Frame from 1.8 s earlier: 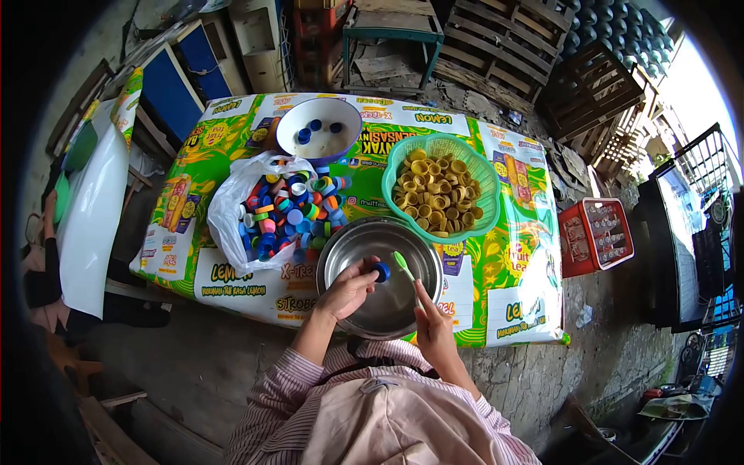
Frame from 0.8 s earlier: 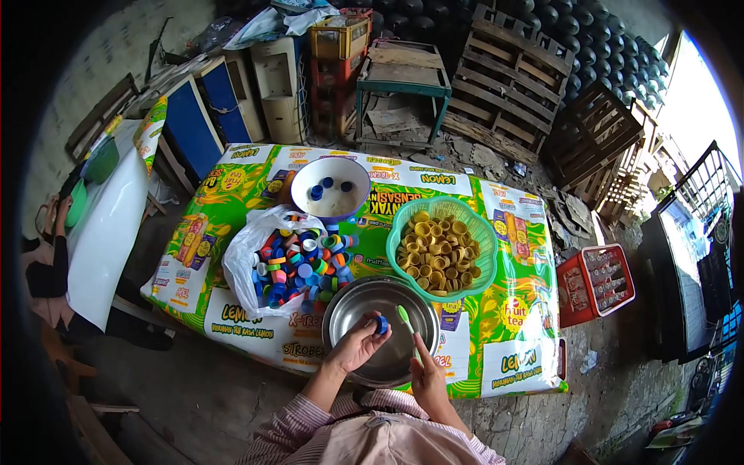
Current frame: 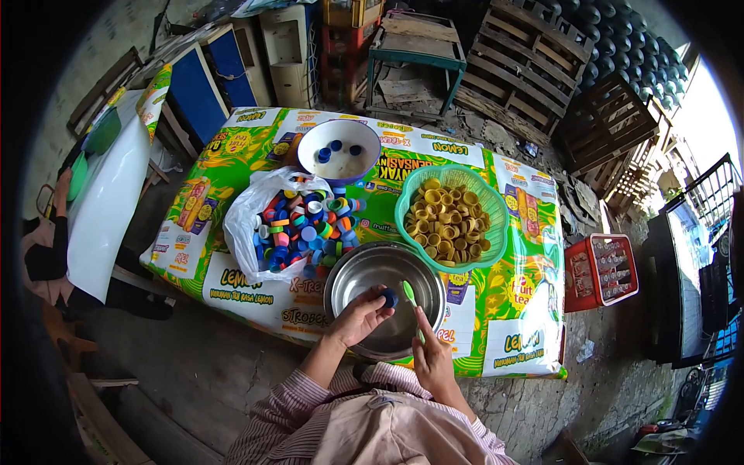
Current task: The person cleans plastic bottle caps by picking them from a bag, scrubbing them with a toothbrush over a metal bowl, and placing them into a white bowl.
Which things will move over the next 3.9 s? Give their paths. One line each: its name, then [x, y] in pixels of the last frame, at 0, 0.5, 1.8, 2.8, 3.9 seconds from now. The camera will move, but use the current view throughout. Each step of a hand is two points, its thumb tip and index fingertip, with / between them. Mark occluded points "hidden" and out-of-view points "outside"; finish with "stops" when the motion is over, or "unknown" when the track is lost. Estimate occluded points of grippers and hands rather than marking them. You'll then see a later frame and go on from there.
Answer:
left hand: [380, 299]/[384, 287] [379, 301]/[387, 286] [378, 294]/[387, 280] [378, 293]/[392, 287] [376, 278]/[386, 297]

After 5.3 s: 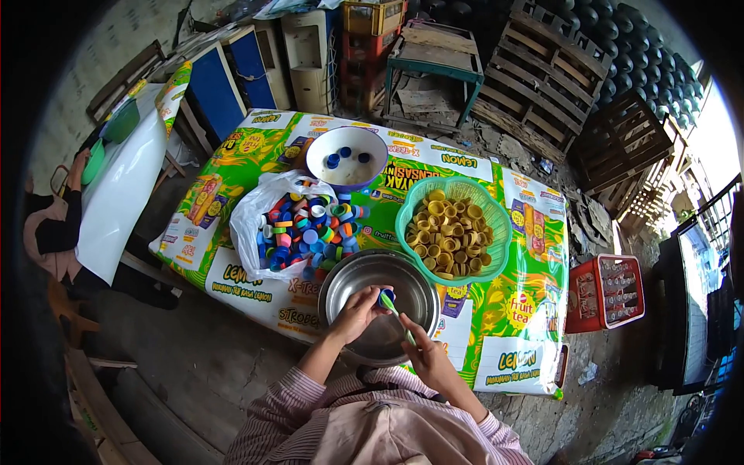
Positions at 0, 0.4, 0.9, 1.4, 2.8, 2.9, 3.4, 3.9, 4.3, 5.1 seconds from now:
green and white toothbrush: [400, 319] [406, 329] [418, 332] [403, 322] [395, 334] [392, 333] [396, 327] [395, 324] [396, 325] [393, 287]
blue bottle cap: [386, 299] [375, 325] [388, 307] [383, 200] [349, 160] stops
left hand: [373, 289]/[389, 289] [376, 306]/[377, 328] [383, 314]/[386, 294] [364, 199]/[373, 185] [322, 233]/[321, 239] [325, 240]/[316, 234] [320, 228]/[323, 230] [317, 237]/[325, 233] [321, 236]/[326, 230] [316, 231]/[323, 222]
right hand: [404, 345]/[404, 316] [424, 351]/[409, 329] [413, 355]/[416, 331] [398, 349]/[408, 325] [396, 361]/[399, 335] [393, 358]/[396, 332] [395, 354]/[400, 329] [396, 352]/[399, 326] [397, 352]/[400, 326] [376, 310]/[387, 303]

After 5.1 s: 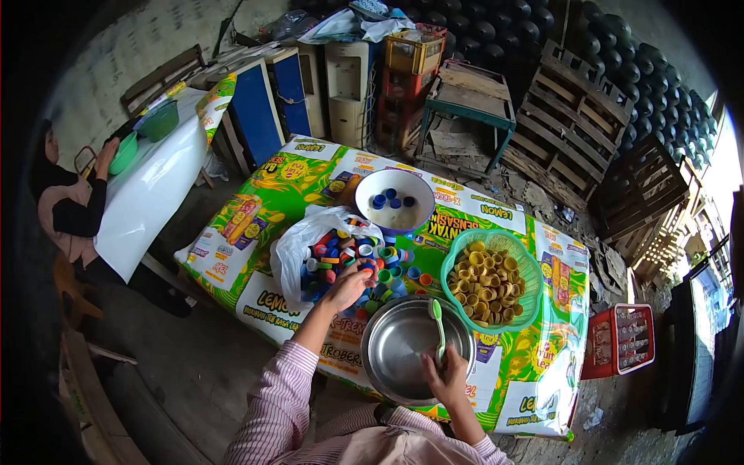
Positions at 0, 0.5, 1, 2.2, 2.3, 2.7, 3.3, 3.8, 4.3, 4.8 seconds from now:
green and white toothbrush: [442, 334] [391, 287] [455, 314] [492, 363] [486, 367] [477, 382] [461, 360] [428, 363] [438, 357] [440, 354]
blue bottle cap: hidden [373, 277] [280, 314] [390, 327] [410, 343] [416, 344] [421, 355] [423, 340] [418, 343] [416, 340]
left hand: [367, 273]/[374, 264] [374, 287]/[377, 261] [289, 317]/[281, 306] [384, 338]/[378, 315] [409, 351]/[414, 327] [416, 352]/[420, 339] [424, 351]/[413, 349] [410, 335]/[418, 340] stops
right hand: [424, 354]/[434, 348] [387, 269]/[379, 280] [441, 324]/[433, 317] [472, 373]/[467, 362] [467, 376]/[462, 366] [461, 387]/[456, 377] [452, 377]/[448, 364] [430, 387]/[438, 360] [432, 383]/[443, 356] [437, 375]/[446, 352]

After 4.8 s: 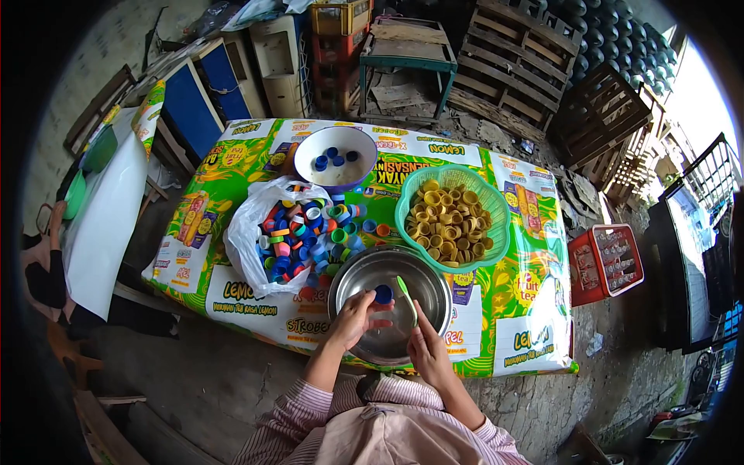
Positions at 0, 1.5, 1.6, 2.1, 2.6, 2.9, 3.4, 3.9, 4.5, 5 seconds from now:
green and white toothbrush: [410, 305] [421, 302] [416, 308] [411, 315] [414, 320] [416, 310] [407, 315] [419, 318] [415, 317] [413, 308]
blue bottle cap: [382, 294] [394, 298] [391, 295] [383, 300] [388, 301] [390, 302] [391, 308] [387, 306] [390, 300] [387, 293]
left hand: [370, 291]/[384, 294] [393, 301]/[386, 267] [393, 303]/[385, 266] [390, 307]/[383, 258] [392, 312]/[380, 255] [388, 312]/[380, 252] [388, 316]/[379, 249] [385, 313]/[365, 248] [387, 307]/[385, 277] [387, 301]/[385, 277]
right hand: [412, 328]/[416, 301] [423, 327]/[422, 302] [420, 332]/[420, 305] [418, 337]/[418, 309] [421, 340]/[421, 311] [420, 336]/[421, 309] [415, 339]/[412, 311] [423, 342]/[420, 316] [422, 339]/[421, 312] [419, 333]/[419, 306]

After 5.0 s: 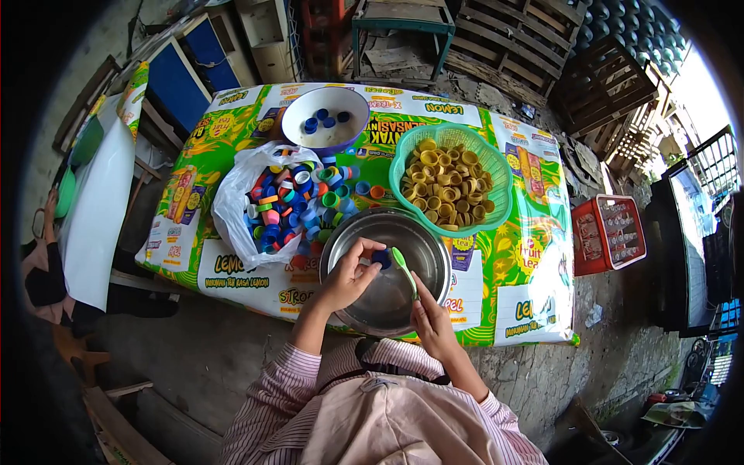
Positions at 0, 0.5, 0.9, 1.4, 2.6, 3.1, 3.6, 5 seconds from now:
green and white toothbrush: [409, 276] [409, 279] [423, 272] [417, 273] [402, 281] [393, 292] [407, 282] [427, 286]
blue bottle cap: [381, 259] [380, 263] [378, 257] [374, 257] [371, 261] [370, 263] [378, 256] [386, 275]
left hand: [381, 269]/[379, 243] [381, 271]/[370, 221] [380, 269]/[374, 232] [364, 251]/[385, 246] [366, 246]/[378, 261] [372, 246]/[368, 276] [372, 245]/[382, 257] [382, 276]/[388, 259]
right hand: [416, 303]/[416, 273] [420, 302]/[419, 272] [423, 301]/[424, 272] [417, 313]/[424, 277] [412, 317]/[407, 284] [429, 322]/[399, 295] [419, 321]/[418, 284] [432, 318]/[431, 294]

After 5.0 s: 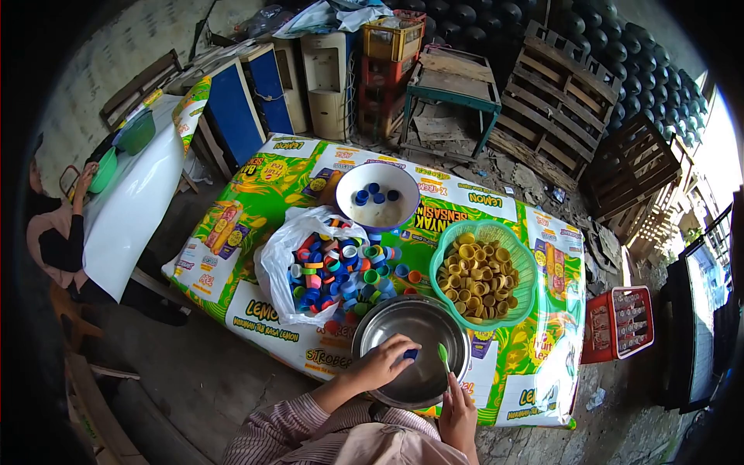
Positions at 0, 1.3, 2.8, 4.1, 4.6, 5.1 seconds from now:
green and white toothbrush: [448, 371] [486, 363] [502, 375] [504, 372] [503, 380] [453, 359]
blue bottle cap: [410, 353] [377, 209] stops
left hand: [411, 357]/[418, 343] [364, 311]/[368, 291] [393, 277]/[397, 254] [410, 347]/[414, 330] [415, 354]/[421, 341] [414, 335]/[416, 340]
right hand: [447, 398]/[450, 379] [460, 377]/[476, 372] [478, 385]/[489, 385] [481, 375]/[489, 375] [477, 388]/[485, 386] [449, 383]/[458, 365]

